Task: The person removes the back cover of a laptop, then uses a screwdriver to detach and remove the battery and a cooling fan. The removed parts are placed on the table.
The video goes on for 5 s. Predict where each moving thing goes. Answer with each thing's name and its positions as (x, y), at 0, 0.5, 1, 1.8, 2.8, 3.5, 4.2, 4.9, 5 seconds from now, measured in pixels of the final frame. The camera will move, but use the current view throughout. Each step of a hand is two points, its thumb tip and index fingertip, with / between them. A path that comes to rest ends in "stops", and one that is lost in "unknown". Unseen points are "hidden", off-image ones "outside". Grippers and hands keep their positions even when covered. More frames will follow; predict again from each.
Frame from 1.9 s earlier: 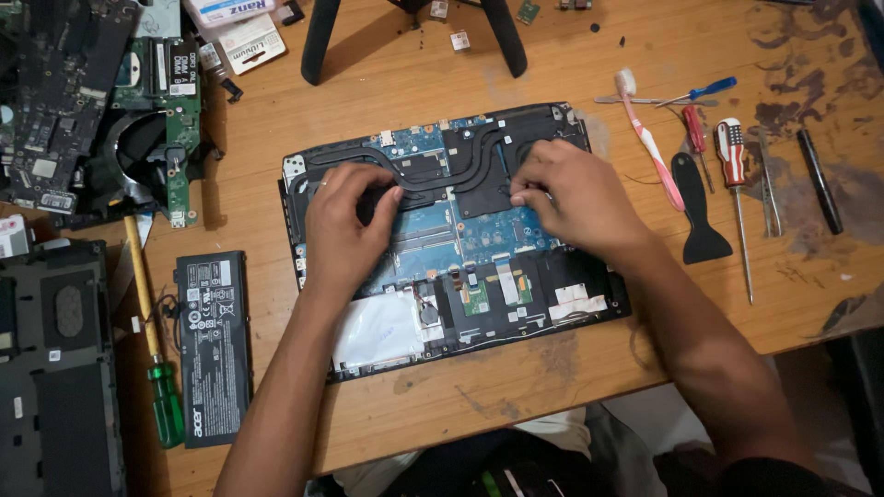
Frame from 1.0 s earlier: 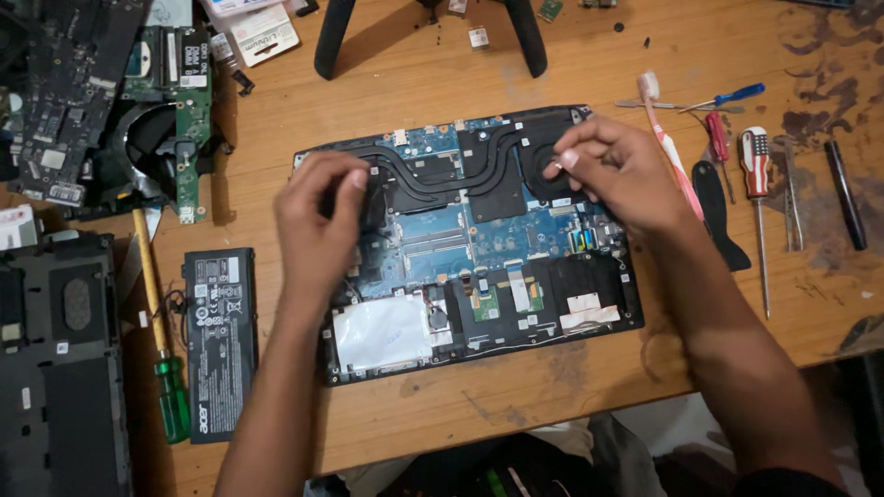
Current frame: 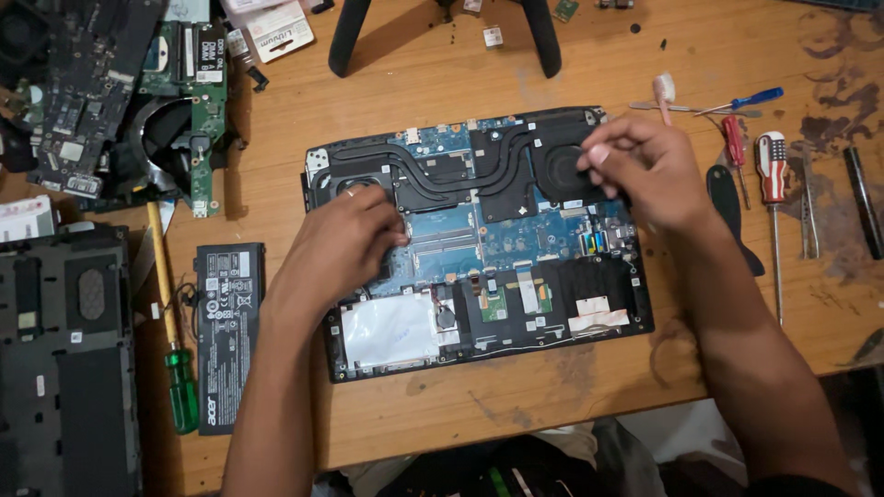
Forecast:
laptop cooling fan: (564, 168) (564, 168) (564, 168) (564, 168) (557, 177) (577, 160) (465, 216) (472, 205) (474, 205)
black display cable with connector: (594, 145) (616, 132) (619, 154) (604, 160) hidden hidden hidden hidden hidden
left hand: (398, 237)/(393, 230) (391, 217)/(382, 215) (395, 212)/(383, 212) (395, 212)/(384, 210) (399, 212)/(386, 213) (399, 212)/(387, 212) (444, 219)/(415, 161) (441, 214)/(440, 182) (440, 216)/(436, 178)
right hand: (595, 152)/(590, 147) (632, 125)/(626, 120) (630, 167)/(631, 154) (600, 207)/(602, 190) (537, 196)/(543, 186) (647, 113)/(638, 119) (525, 177)/(512, 181) (513, 210)/(507, 175) (514, 210)/(506, 175)

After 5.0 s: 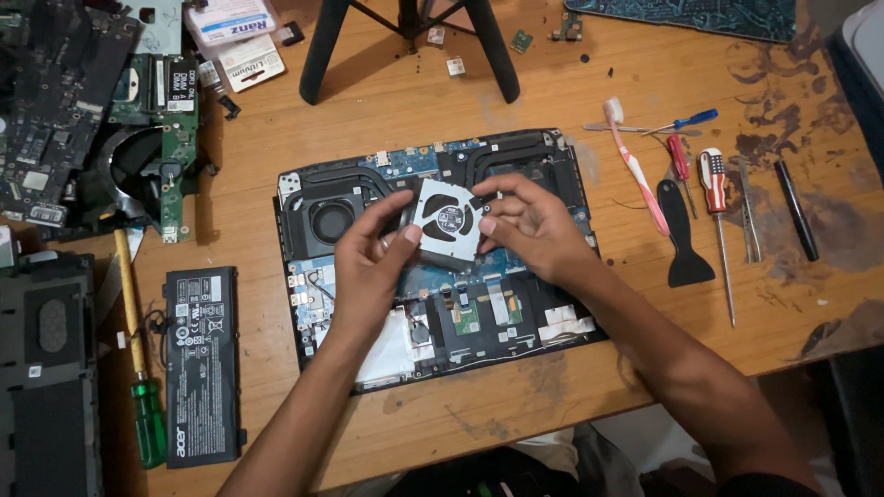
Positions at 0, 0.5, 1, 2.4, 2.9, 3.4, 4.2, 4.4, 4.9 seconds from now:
laptop cooling fan: (447, 221) (450, 219) (460, 256) (460, 249) (460, 257) (477, 219) (471, 222) stops
left hand: (416, 231)/(411, 196) (415, 232)/(404, 187) (428, 241)/(431, 200) (440, 253)/(435, 220) (439, 252)/(437, 240) (432, 245)/(439, 223) (439, 251)/(440, 233) stops
right hand: (486, 223)/(476, 192) (481, 239)/(473, 186) (478, 255)/(459, 205) (489, 240)/(491, 225) (488, 240)/(498, 239) (516, 196)/(518, 205) (506, 203)/(510, 210) (495, 214)/(499, 202) (494, 244)/(495, 202)

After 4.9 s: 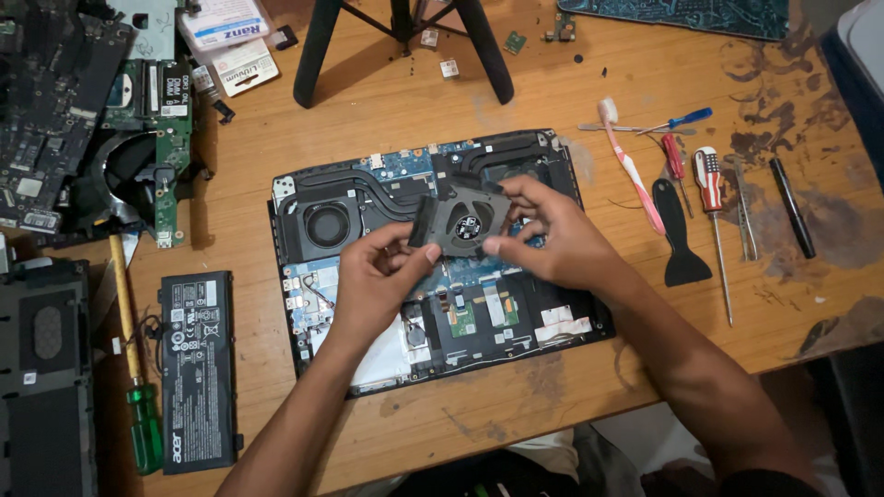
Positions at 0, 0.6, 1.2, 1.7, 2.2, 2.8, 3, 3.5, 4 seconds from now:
laptop cooling fan: (466, 224) (472, 232) (475, 237) (473, 235) (473, 235) (549, 191) (701, 178) (714, 205) (714, 205)
right hand: (492, 245)/(492, 204) (498, 233)/(499, 169) (497, 235)/(495, 221) (503, 230)/(493, 208) (504, 237)/(490, 213) (583, 168)/(568, 152) (718, 116)/(701, 135) (720, 152)/(729, 142) (580, 200)/(582, 191)

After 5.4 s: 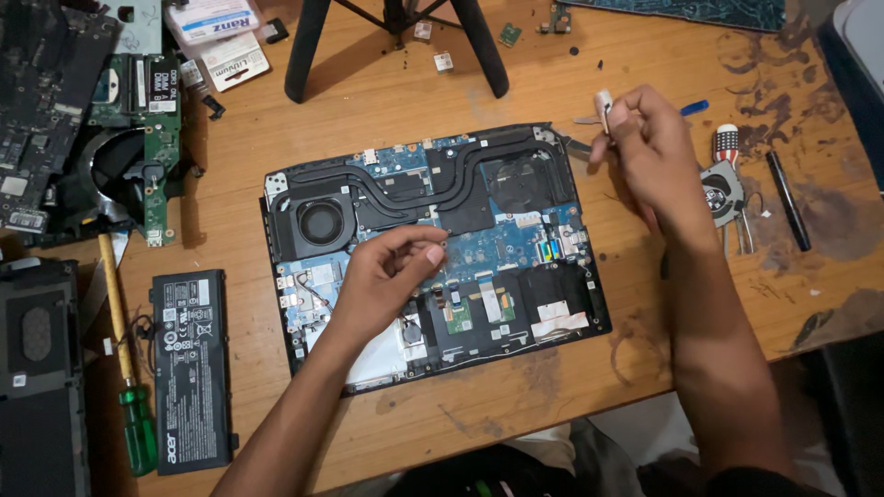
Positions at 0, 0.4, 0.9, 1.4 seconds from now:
black display cable with connector: (597, 139) (584, 86) (588, 104) (554, 147)
right hand: (620, 109)/(614, 126) (599, 120)/(636, 38) (589, 111)/(588, 82) (572, 148)/(582, 111)

